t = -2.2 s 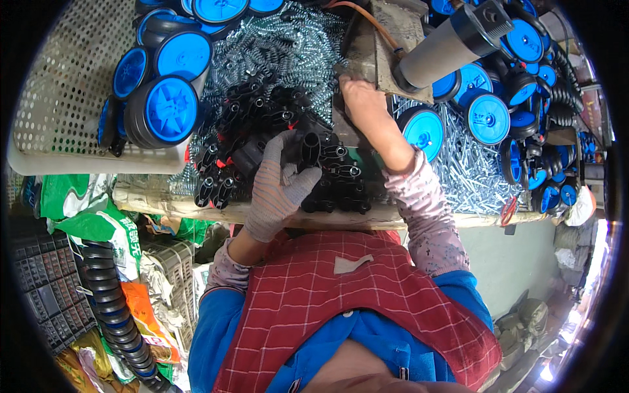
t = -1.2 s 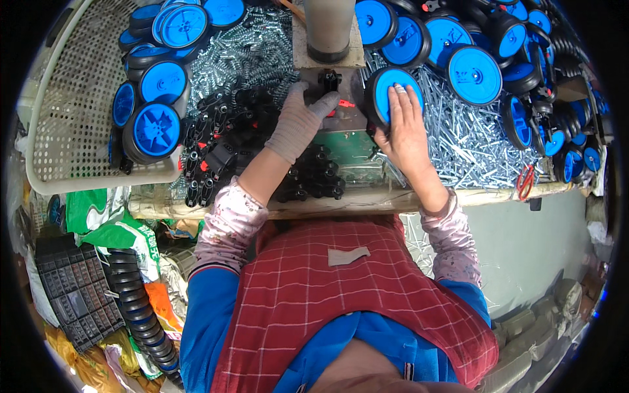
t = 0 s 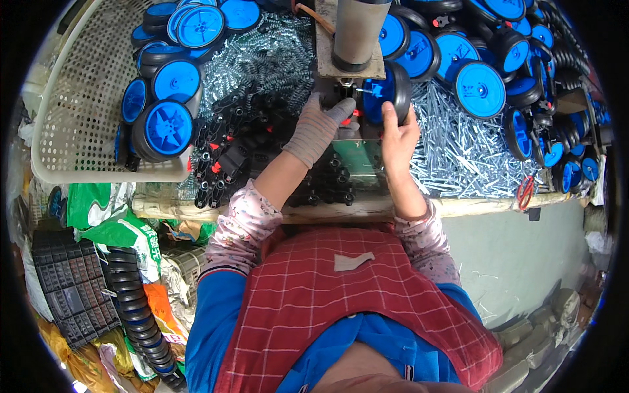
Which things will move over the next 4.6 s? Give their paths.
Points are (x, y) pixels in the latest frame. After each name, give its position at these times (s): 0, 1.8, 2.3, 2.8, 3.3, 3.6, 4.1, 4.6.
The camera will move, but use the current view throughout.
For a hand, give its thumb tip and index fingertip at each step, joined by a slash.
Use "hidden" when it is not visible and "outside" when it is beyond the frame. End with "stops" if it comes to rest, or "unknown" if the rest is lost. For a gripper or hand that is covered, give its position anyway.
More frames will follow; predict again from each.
blue wheel with black tire: (167, 129) (195, 66) (317, 150) (356, 186) (419, 126) (401, 101) (395, 97) (391, 92)
black plastic caster bracket: hidden hidden hidden hidden (238, 136) (337, 100) (343, 96) (358, 100)
steel axle pin: hidden (401, 124) (345, 138) (357, 114) (364, 97) (368, 89) (367, 92) (340, 82)
left hand: (355, 100)/(348, 96) (201, 78)/(196, 67) (288, 149)/(311, 128) (315, 182)/(346, 169) (242, 160)/(232, 131) (350, 112)/(338, 97) (353, 104)/(349, 98) (322, 125)/(315, 101)
right hand: (385, 104)/(392, 94) (398, 127)/(401, 116) (349, 152)/(345, 113) (377, 221)/(360, 186) (438, 136)/(434, 126) (413, 111)/(410, 105) (390, 108)/(398, 93) (375, 107)/(395, 84)

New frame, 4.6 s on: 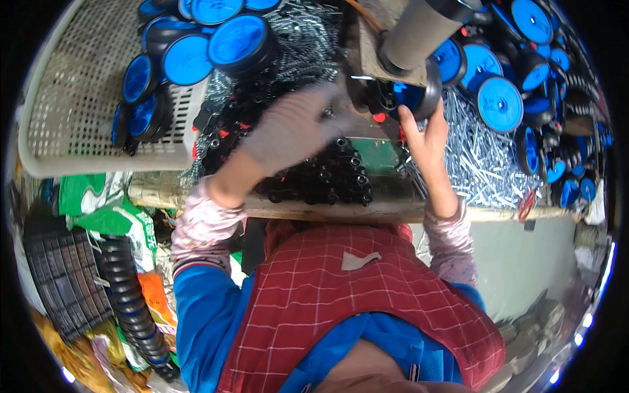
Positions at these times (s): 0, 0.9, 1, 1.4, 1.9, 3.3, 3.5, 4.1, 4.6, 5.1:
blue wheel with black tire: (239, 40) (298, 99) (337, 133) (379, 144) (374, 167) (424, 102) (416, 95) hidden hidden hidden
blue wheel with black tire: (252, 63) (252, 63) (252, 63) (252, 63) (252, 63) (252, 63) (252, 63) (246, 42) (312, 91) (386, 145)
steel axle pin: hidden hidden hidden (400, 140) (377, 164) (398, 91) (391, 89) hidden hidden hidden
steel axle pin: hidden hidden hidden hidden hidden hidden hidden hidden (394, 163) (401, 140)
left hand: (346, 121)/(338, 95) (278, 108)/(266, 75) (313, 133)/(305, 107) (364, 145)/(361, 123) (336, 155)/(363, 145) (386, 103)/(373, 103) (385, 102)/(373, 103) (270, 65)/(248, 52) (289, 89)/(275, 73) (361, 142)/(362, 125)
right hand: (401, 107)/(422, 87) (452, 122)/(462, 126) (450, 137)/(460, 142) (418, 149)/(416, 138) (381, 243)/(374, 167) (426, 112)/(426, 104) (404, 110)/(418, 92) (525, 65)/(511, 47) (399, 164)/(399, 160) (413, 152)/(415, 125)

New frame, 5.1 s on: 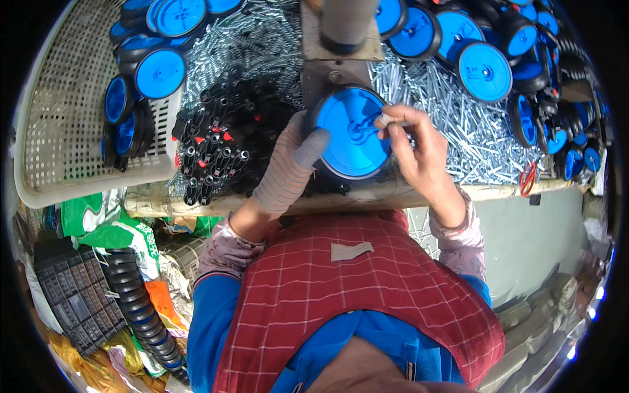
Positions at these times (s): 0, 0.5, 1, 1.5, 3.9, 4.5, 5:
blue wheel with black tire: (349, 133) (376, 134) (401, 86) (405, 80) hidden hidden hidden
blue wheel with black tire: (160, 73) (160, 73) (160, 73) (160, 73) (370, 148) (392, 77) (401, 81)
black plastic caster bracket: hidden hidden (346, 108) (334, 76) hidden hidden hidden
black plastic caster bracket: hidden hidden hidden hidden hidden (382, 135) (336, 75)
steel axle pin: (371, 125) (354, 164) (392, 79) (378, 67) hidden hidden hidden
left hand: (326, 132)/(332, 113) (284, 110)/(292, 92) (342, 122)/(331, 91) (352, 87)/(340, 80) (319, 154)/(336, 128) (385, 153)/(375, 115) (353, 83)/(340, 77)
right hand: (386, 136)/(385, 107) (388, 165)/(396, 121) (426, 98)/(418, 87) (411, 88)/(410, 79) (379, 196)/(373, 144) (415, 86)/(405, 82) (400, 89)/(402, 80)

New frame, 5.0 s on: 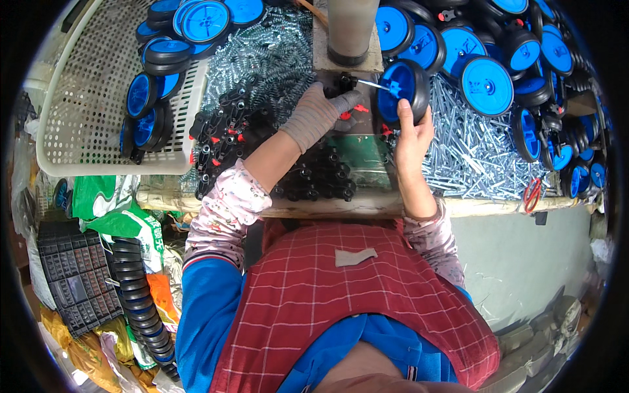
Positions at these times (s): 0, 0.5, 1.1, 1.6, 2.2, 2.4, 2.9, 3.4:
blue wheel with black tire: (403, 93) (365, 84) hidden hidden hidden hidden hidden hidden
blue wheel with black tire: (169, 50) (169, 50) (208, 18) (356, 143) (345, 145) (382, 125) (408, 113) (397, 94)
black plastic caster bracket: hidden hidden hidden hidden hidden hidden (234, 80) (360, 119)
steel axle pin: (374, 84) (337, 83) hidden hidden hidden hidden hidden hidden
steel axle pin: hidden hidden hidden (410, 130) (380, 151) (370, 158) (407, 116) hidden
left hand: (359, 95)/(348, 90) (281, 59)/(273, 53) (220, 27)/(202, 25) (331, 138)/(334, 121) (313, 149)/(331, 134) (242, 102)/(239, 88) (235, 90)/(228, 75) (377, 138)/(363, 111)
right hand: (402, 101)/(405, 94) (372, 106)/(392, 82) (441, 106)/(437, 103) (419, 126)/(418, 110) (374, 200)/(372, 144) (403, 151)/(410, 131) (435, 124)/(427, 114) (423, 100)/(418, 92)

